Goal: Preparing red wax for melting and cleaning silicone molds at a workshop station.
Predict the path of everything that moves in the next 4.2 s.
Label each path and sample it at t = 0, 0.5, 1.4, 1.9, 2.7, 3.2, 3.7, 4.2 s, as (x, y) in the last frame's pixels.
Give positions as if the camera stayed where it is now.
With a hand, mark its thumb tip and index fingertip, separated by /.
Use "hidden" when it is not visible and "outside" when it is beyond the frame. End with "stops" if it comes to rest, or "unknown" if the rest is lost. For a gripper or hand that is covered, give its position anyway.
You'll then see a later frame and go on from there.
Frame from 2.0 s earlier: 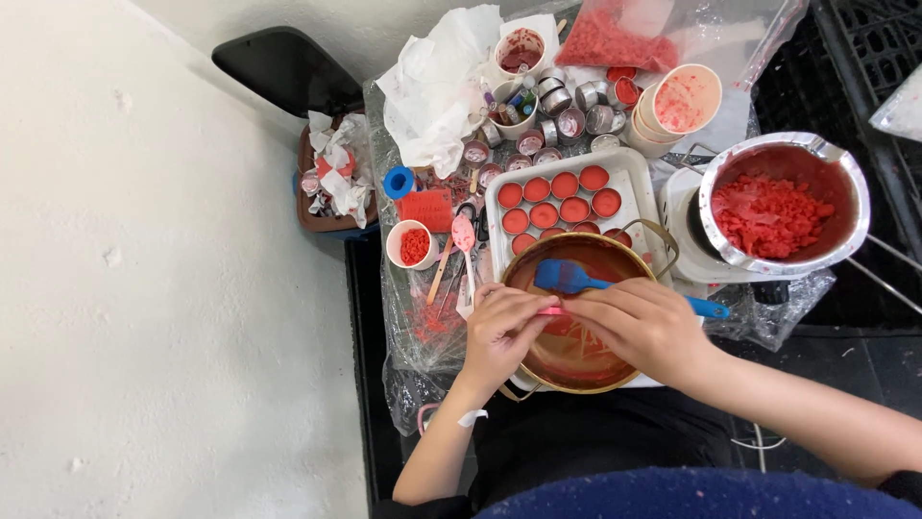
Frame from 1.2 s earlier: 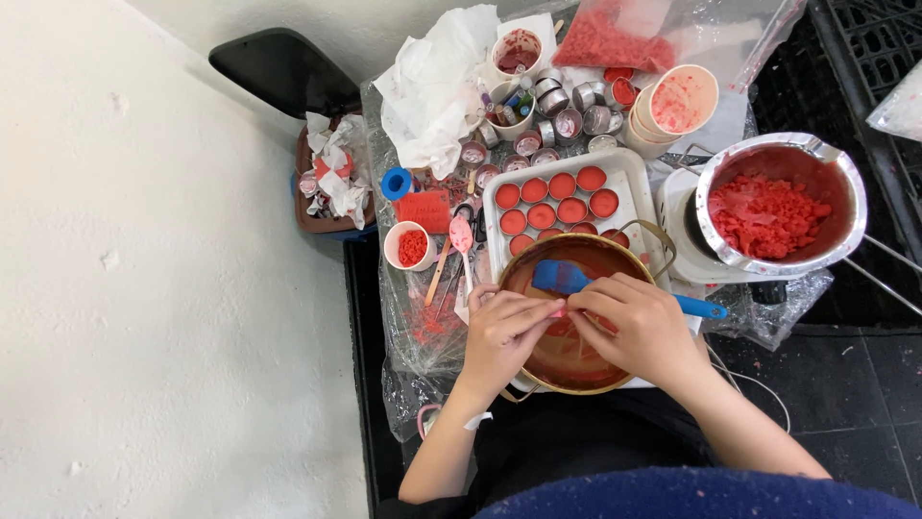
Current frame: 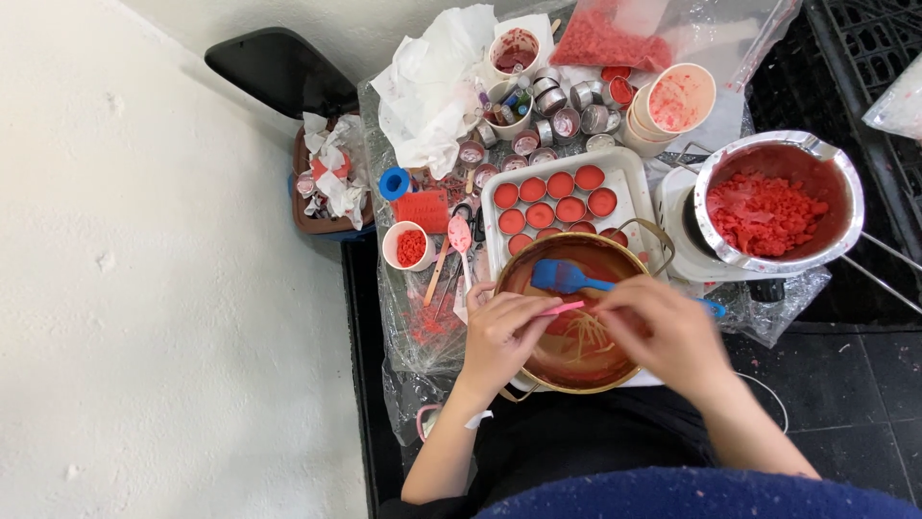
pink silicone mold: (559, 308) (537, 293) (545, 297) (532, 278) (550, 274) stops
left hand: (555, 314)/(555, 304) (503, 285)/(499, 270) (516, 283)/(512, 267) (523, 287)/(492, 265) (528, 305)/(544, 302) (528, 299)/(533, 301) (527, 297)/(536, 284) (532, 301)/(540, 284)
right hand: (602, 317)/(604, 305) (813, 253)/(773, 231) (585, 303)/(581, 289) (559, 315)/(557, 297) (549, 319)/(560, 288) (556, 313)/(566, 287) (555, 313)/(564, 287) (553, 321)/(562, 287)

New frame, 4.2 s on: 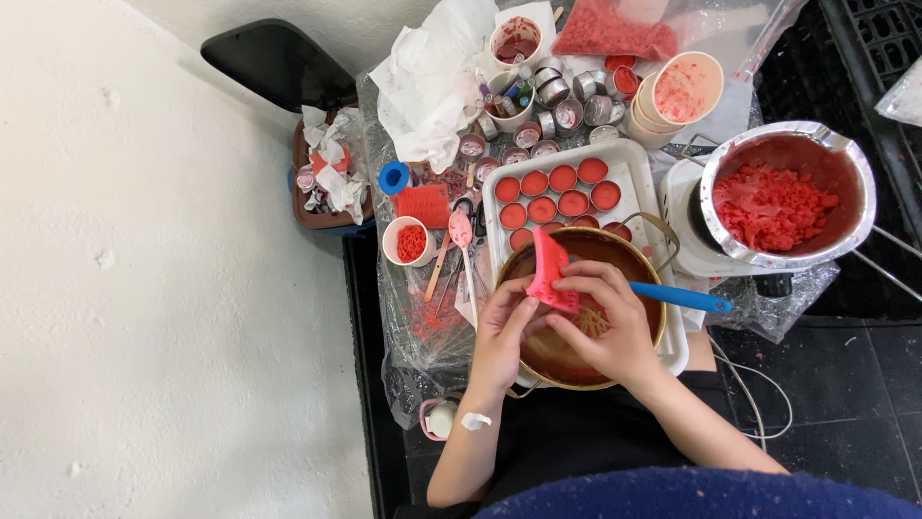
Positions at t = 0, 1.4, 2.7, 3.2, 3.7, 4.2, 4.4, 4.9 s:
pink silicone mold: (547, 270) (543, 267) (551, 273) (552, 283) (563, 288) (557, 295) stops
thin red wax sheet: (555, 270) (550, 263) (557, 273) (552, 280) (563, 288) (557, 297) stops
left hand: (529, 299)/(538, 282) (553, 307)/(549, 298) (536, 302)/(532, 295) (525, 303)/(526, 292) (535, 306)/(533, 283) (544, 293)/(532, 265) (539, 294)/(534, 267) (548, 290)/(547, 258)
right hand: (550, 320)/(559, 286) (563, 298)/(562, 288) (568, 301)/(568, 284) (555, 319)/(558, 282) (593, 286)/(595, 253) (598, 284)/(587, 275) (600, 287)/(582, 293) (596, 296)/(595, 302)

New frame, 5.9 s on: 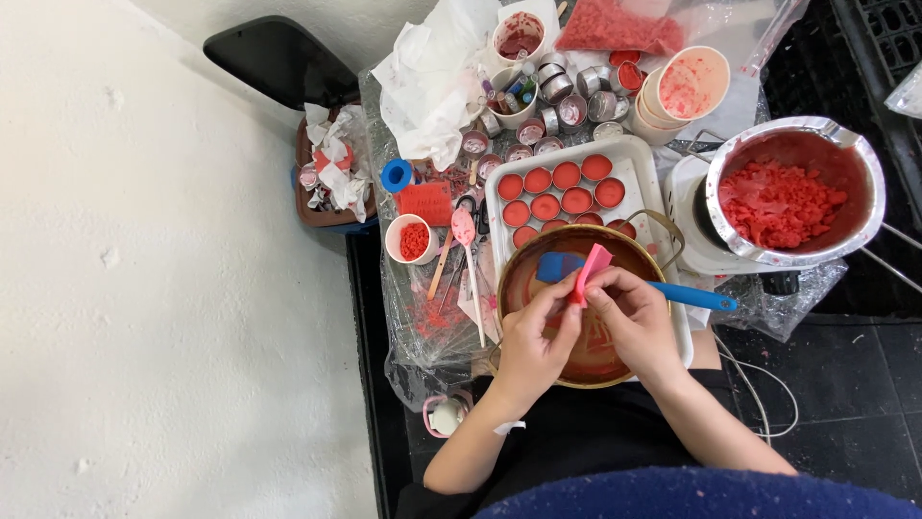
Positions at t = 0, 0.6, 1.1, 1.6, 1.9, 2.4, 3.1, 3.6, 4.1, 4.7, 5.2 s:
pink silicone mold: (591, 271) (590, 269) (583, 269) (585, 273) (581, 276) (580, 273) (577, 282) (578, 287) (580, 271) stops
left hand: (577, 307)/(575, 278) (564, 296)/(561, 289) (564, 299)/(559, 293) (568, 302)/(570, 283) (563, 297)/(561, 292) (571, 299)/(567, 288) (557, 296)/(557, 296) (552, 292)/(554, 290) (551, 294)/(555, 290) (542, 288)/(547, 284) (545, 290)/(545, 275)
right hand: (590, 292)/(586, 292) (581, 297)/(580, 294) (580, 293)/(578, 287) (591, 295)/(583, 283) (584, 293)/(577, 285) (586, 296)/(579, 295) (585, 292)/(575, 292) (593, 287)/(579, 292) (565, 308)/(594, 302) (582, 298)/(574, 274) (589, 287)/(584, 273)

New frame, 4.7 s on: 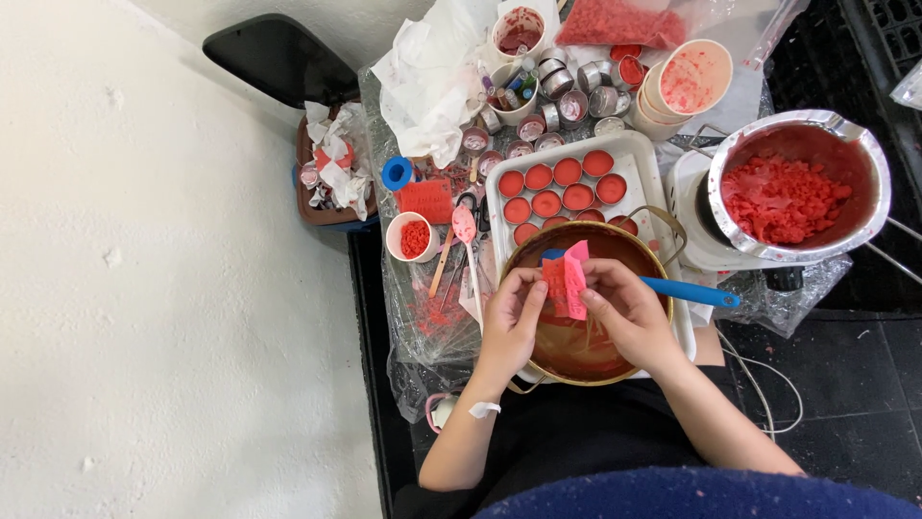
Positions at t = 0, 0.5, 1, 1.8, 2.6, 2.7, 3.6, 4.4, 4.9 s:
left hand: (543, 286)/(548, 281) (546, 287)/(546, 273) (574, 307)/(544, 261) (559, 304)/(558, 290) (569, 299)/(551, 255) (568, 299)/(552, 256) (565, 293)/(541, 251) (566, 293)/(559, 257) (568, 294)/(559, 255)
right hand: (584, 295)/(575, 271) (591, 284)/(586, 270) (586, 285)/(584, 255) (595, 282)/(595, 259) (579, 304)/(579, 264) (585, 293)/(580, 264) (582, 280)/(589, 263) (573, 296)/(589, 255) (584, 290)/(582, 281)

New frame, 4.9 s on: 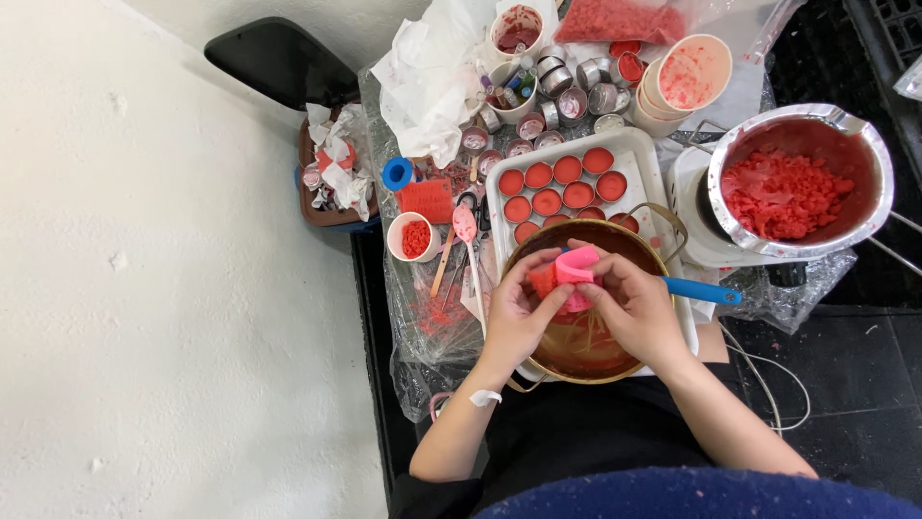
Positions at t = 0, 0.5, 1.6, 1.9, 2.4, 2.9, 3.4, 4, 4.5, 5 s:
pink silicone mold: (576, 274) (580, 276) (593, 277) (596, 280) (590, 277) stops
left hand: (568, 291)/(558, 253) (561, 287)/(553, 268) (555, 285)/(541, 272) (574, 296)/(547, 276) (572, 295)/(546, 276) (570, 292)/(548, 272) (559, 285)/(543, 271) (574, 290)/(555, 264) (563, 280)/(555, 275) (548, 280)/(544, 276)
right hand: (584, 286)/(582, 278) (589, 282)/(585, 269) (604, 272)/(591, 258) (596, 281)/(585, 266) (587, 279)/(587, 254) (594, 276)/(607, 271) (598, 282)/(611, 276) (583, 282)/(584, 261) (595, 282)/(609, 277) (605, 273)/(621, 271)

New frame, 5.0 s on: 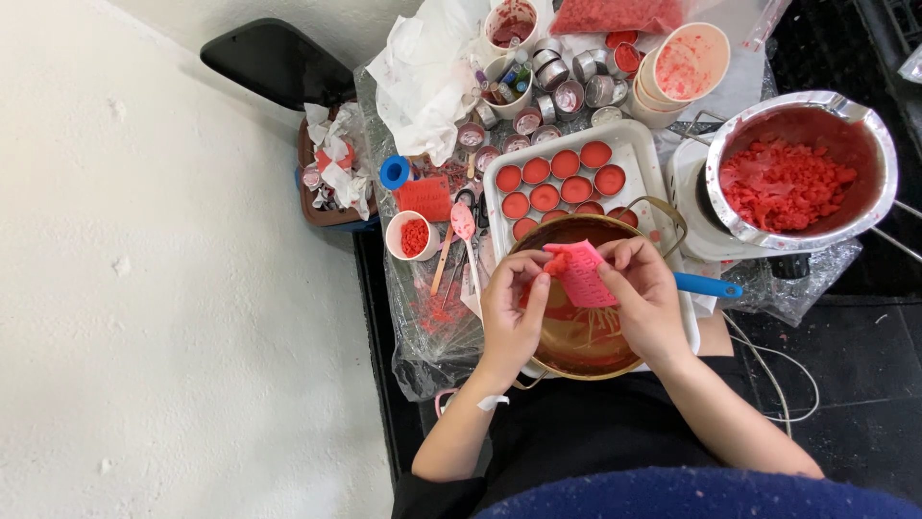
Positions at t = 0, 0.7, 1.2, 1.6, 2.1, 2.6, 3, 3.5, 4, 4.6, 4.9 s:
pink silicone mold: (582, 274) (587, 271) (588, 277) (582, 277) (580, 284) (584, 284) (584, 285) (583, 285) (573, 295) (592, 293) (581, 288)
thin red wax sheet: (546, 271) (548, 264) (544, 275) (548, 287) (540, 287) (548, 288) (537, 278) (526, 275) (527, 277) (542, 279) (549, 286)
left hand: (545, 277)/(541, 273) (536, 275)/(535, 271) (556, 283)/(537, 272) (572, 284)/(555, 267) (560, 279)/(553, 270) (568, 284)/(560, 272) (549, 273)/(549, 265) (528, 268)/(530, 259) (508, 264)/(517, 254) (519, 273)/(510, 249) (534, 276)/(513, 263)
right hand: (603, 269)/(618, 266) (610, 264)/(624, 262) (609, 263)/(606, 231) (584, 279)/(596, 244) (583, 280)/(596, 248) (585, 279)/(598, 253) (590, 275)/(604, 255) (594, 270)/(611, 250) (573, 286)/(566, 269) (579, 288)/(580, 271) (587, 287)/(585, 274)

